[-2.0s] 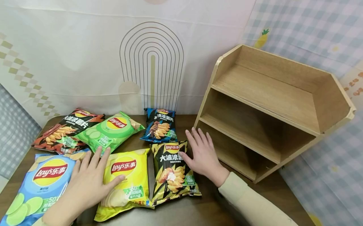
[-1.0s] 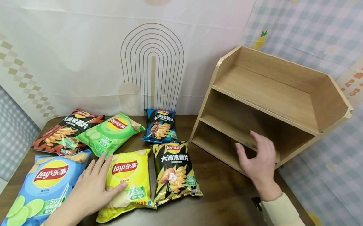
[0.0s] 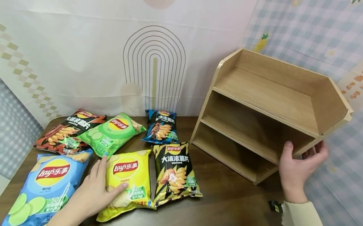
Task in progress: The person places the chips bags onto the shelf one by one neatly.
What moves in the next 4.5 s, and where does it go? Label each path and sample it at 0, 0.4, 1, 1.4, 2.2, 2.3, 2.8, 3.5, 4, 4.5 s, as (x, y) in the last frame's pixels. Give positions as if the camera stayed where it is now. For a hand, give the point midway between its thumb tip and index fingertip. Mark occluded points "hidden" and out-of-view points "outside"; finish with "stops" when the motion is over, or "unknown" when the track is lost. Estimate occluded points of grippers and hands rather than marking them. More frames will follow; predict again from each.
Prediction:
yellow Lay's chips bag: (127, 185) (127, 185) (127, 183) (127, 183) (124, 185) (124, 184) (121, 185) (172, 166) (203, 168) (224, 164)
left hand: (118, 168) (117, 171) (120, 175) (120, 173) (120, 178) (119, 179) (116, 175) (166, 157) (198, 154) (219, 151)
right hand: (307, 140) (300, 138) (294, 141) stops

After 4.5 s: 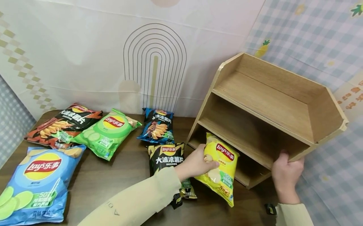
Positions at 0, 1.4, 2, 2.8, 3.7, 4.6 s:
yellow Lay's chips bag: (219, 167) (214, 161) (219, 158) (232, 167) (236, 169) (236, 169)
left hand: (214, 154) (206, 157) (210, 148) (219, 158) (213, 160) (178, 155)

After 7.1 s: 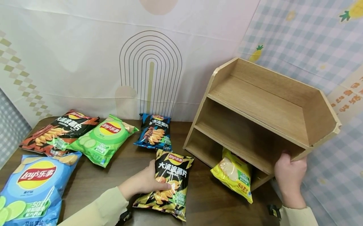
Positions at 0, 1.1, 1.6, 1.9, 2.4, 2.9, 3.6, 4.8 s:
black and gold chips bag: (167, 184) (173, 183) (182, 177) (195, 175) (205, 171) (204, 163) (199, 164) (201, 162)
left hand: (164, 171) (170, 168) (179, 164) (189, 162) (201, 158) (201, 150) (188, 165) (190, 160)

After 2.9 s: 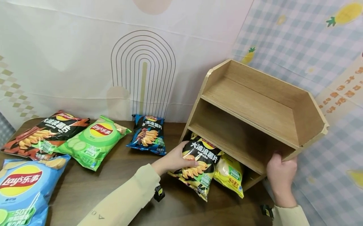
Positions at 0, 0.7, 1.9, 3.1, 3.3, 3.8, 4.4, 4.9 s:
black and gold chips bag: (198, 164) (193, 165) (195, 163) (198, 152) stops
left hand: (195, 151) (182, 166) (183, 161) (185, 152) (186, 153) (180, 156) (177, 159) (164, 145)

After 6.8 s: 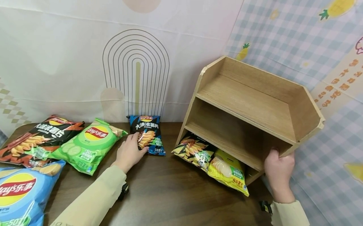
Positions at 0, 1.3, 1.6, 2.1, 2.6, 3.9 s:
black and blue chips bag: (146, 135) (146, 146) (145, 147) (145, 148) (145, 148) (145, 155)
left hand: (145, 140) (137, 156) (136, 155) (135, 142) (137, 145) (138, 151)

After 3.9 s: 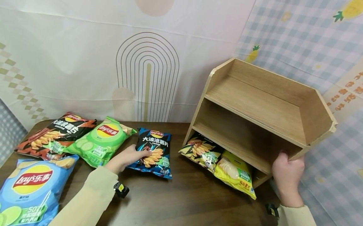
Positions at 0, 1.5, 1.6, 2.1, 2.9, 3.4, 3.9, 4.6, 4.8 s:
black and blue chips bag: (153, 153) (153, 151) (155, 151) (173, 160) (200, 165) (218, 153) (226, 142) stops
left hand: (146, 149) (147, 145) (148, 146) (166, 152) (192, 156) (205, 146) (213, 133) (208, 138) (209, 139)

